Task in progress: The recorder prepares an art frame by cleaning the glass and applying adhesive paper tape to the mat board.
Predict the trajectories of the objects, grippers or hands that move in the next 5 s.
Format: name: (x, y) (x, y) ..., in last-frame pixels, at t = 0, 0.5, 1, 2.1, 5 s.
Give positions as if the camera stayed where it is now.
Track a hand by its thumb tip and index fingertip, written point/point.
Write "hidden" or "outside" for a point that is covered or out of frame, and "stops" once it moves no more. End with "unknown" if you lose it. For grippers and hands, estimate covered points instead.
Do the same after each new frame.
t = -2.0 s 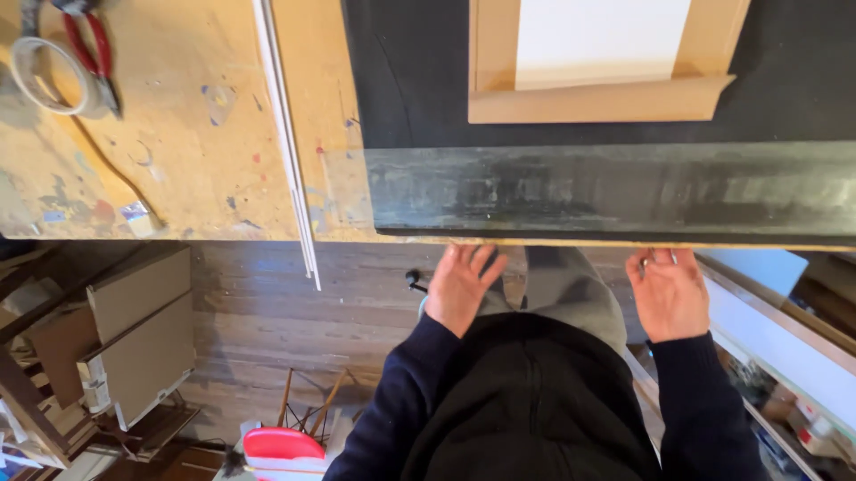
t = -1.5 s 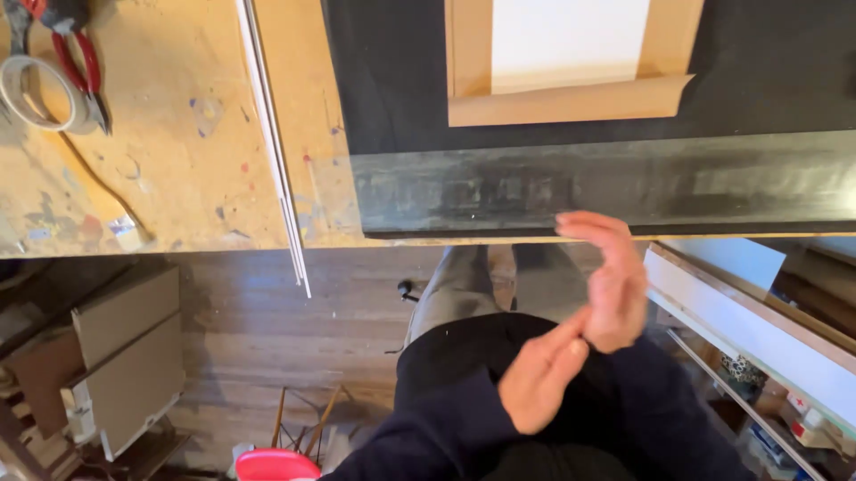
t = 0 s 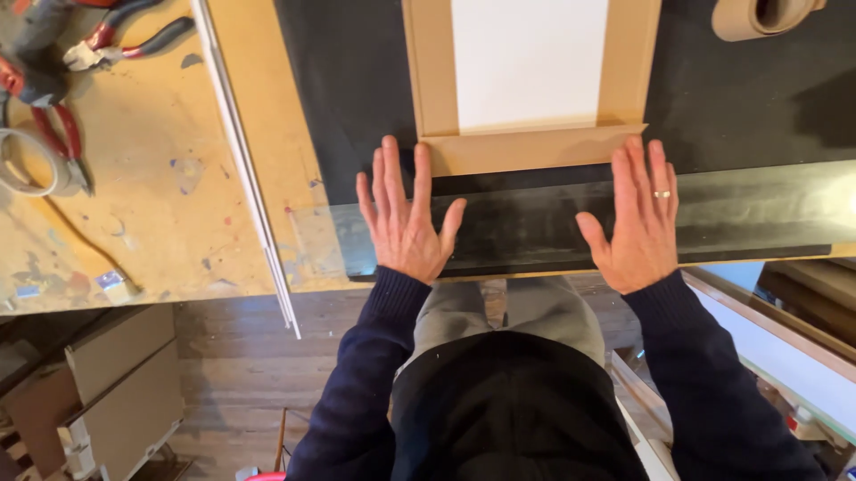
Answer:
left hand: (460, 200)/(417, 147) (386, 118)/(346, 75) (407, 67)/(357, 24) (396, 78)/(363, 36) (475, 277)/(455, 235)
right hand: (581, 211)/(625, 151) (695, 83)/(707, 45) (661, 61)/(658, 34) (669, 57)/(666, 29) (644, 211)/(632, 194)

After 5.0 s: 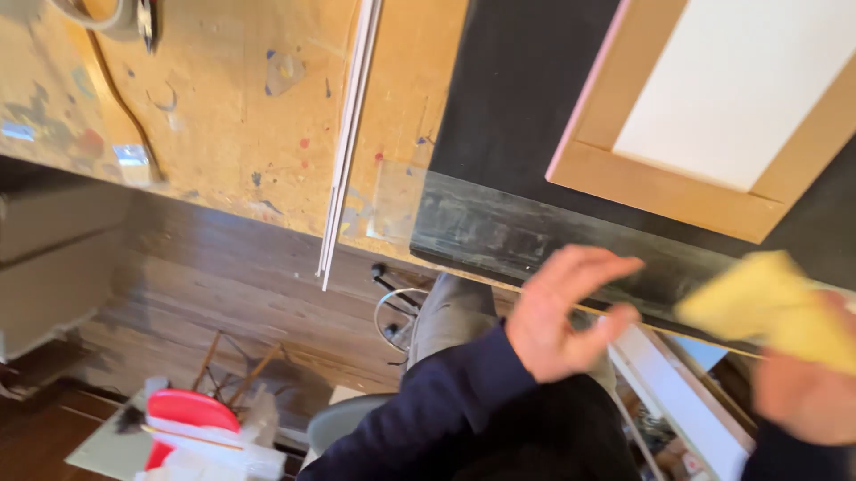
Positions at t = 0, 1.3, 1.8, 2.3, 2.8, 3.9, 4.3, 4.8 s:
yellow cloth: (765, 307) (620, 132) (718, 260) (728, 290) (644, 223) (604, 176) (594, 161) (607, 171)
left hand: (629, 318)/(629, 268) (519, 235)/(512, 209) (562, 145)/(555, 144) (488, 127)/(484, 125) (456, 293)/(449, 294) (547, 228)/(532, 194) (553, 234)/(536, 193) (553, 233)/(537, 192)
right hand: (806, 307)/(798, 286) (651, 141)/(599, 115) (694, 248)/(695, 219) (702, 272)/(719, 251) (639, 228)/(638, 204) (592, 217)/(562, 193) (587, 210)/(560, 187) (623, 172)/(593, 159)

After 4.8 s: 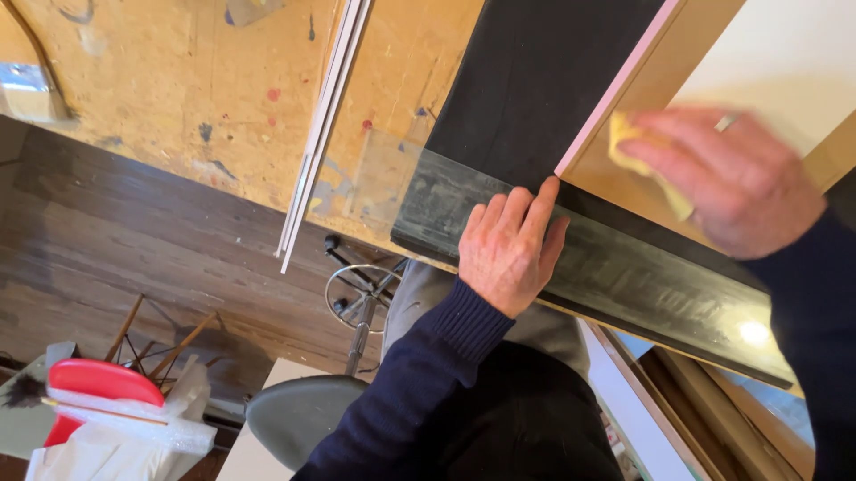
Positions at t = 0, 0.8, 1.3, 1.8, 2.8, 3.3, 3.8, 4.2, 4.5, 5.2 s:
yellow cloth: (642, 158) (557, 166) (577, 135) (583, 161) (589, 143) (617, 159) (616, 166) (623, 151) (693, 180) (824, 232)
left hand: (561, 221)/(553, 174) (544, 216)/(532, 175) (541, 222)/(535, 174) (548, 222)/(537, 172) (560, 233)/(542, 166) (547, 224)/(546, 171) (550, 217)/(546, 169) (547, 214)/(539, 166) (560, 228)/(543, 168) (585, 223)/(573, 166)
right hand: (660, 161)/(629, 142) (590, 192)/(556, 171) (607, 161)/(584, 140) (605, 174)/(579, 147) (596, 177)/(570, 150) (585, 211)/(563, 186) (621, 181)/(592, 160) (607, 209)/(575, 171) (668, 234)/(641, 197) (780, 274)/(766, 245)

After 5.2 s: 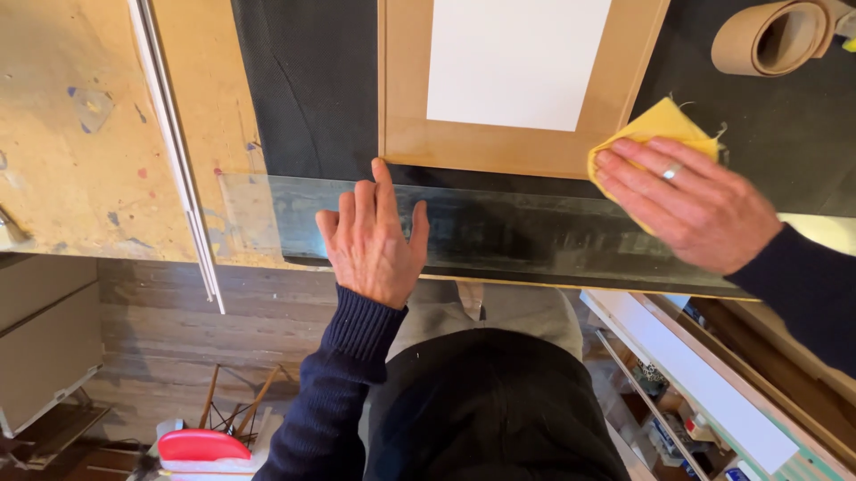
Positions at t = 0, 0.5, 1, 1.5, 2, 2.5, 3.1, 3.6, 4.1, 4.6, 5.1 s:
yellow cloth: (654, 140) (632, 155) (646, 133) (640, 124) (620, 130) (646, 86) (628, 140) (611, 166) (603, 184) (540, 179) (425, 165)
left hand: (419, 205)/(374, 160) (539, 233)/(534, 174) (539, 219)/(536, 166) (536, 220)/(535, 169) (532, 214)/(531, 167) (527, 211)/(525, 165) (397, 187)/(379, 145) (397, 176)/(379, 139) (390, 178)/(378, 138) (382, 182)/(369, 146) (394, 204)/(373, 172)
right hand: (636, 195)/(602, 172) (631, 191)/(592, 166) (632, 185)/(608, 165) (654, 167)/(617, 143) (648, 158)/(613, 134) (655, 117)/(632, 85) (624, 182)/(597, 158) (617, 149)/(612, 138) (600, 172)/(593, 154) (541, 170)/(530, 148) (438, 169)/(409, 136)

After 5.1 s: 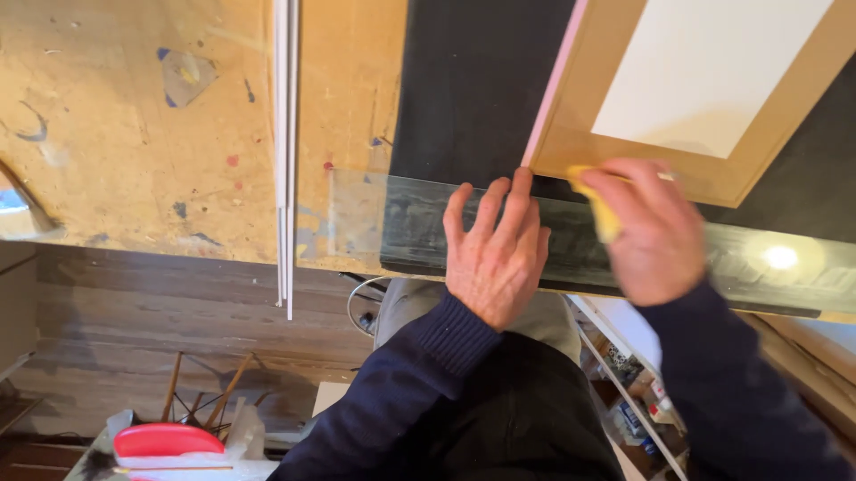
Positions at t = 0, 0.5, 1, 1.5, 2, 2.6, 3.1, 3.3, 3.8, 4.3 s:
yellow cloth: (598, 204) (582, 205) (678, 219) (759, 227) (758, 234) (779, 204) outside (805, 211) (687, 190) (580, 170)
left hand: (539, 235)/(527, 202) (541, 241)/(528, 212) (542, 230)/(538, 174) (549, 222)/(543, 169) (683, 268)/(707, 214) (682, 257)/(696, 210) (681, 252)/(707, 206) (655, 251)/(671, 202) (583, 236)/(589, 176) (562, 237)/(572, 186)
right hand: (606, 209)/(589, 175) (605, 211)/(569, 173) (700, 227)/(671, 191) (780, 241)/(750, 201) (771, 239)/(743, 209) (782, 209)/(761, 182) outside (787, 196)/(811, 174) (703, 219)/(720, 161) (579, 185)/(589, 140)

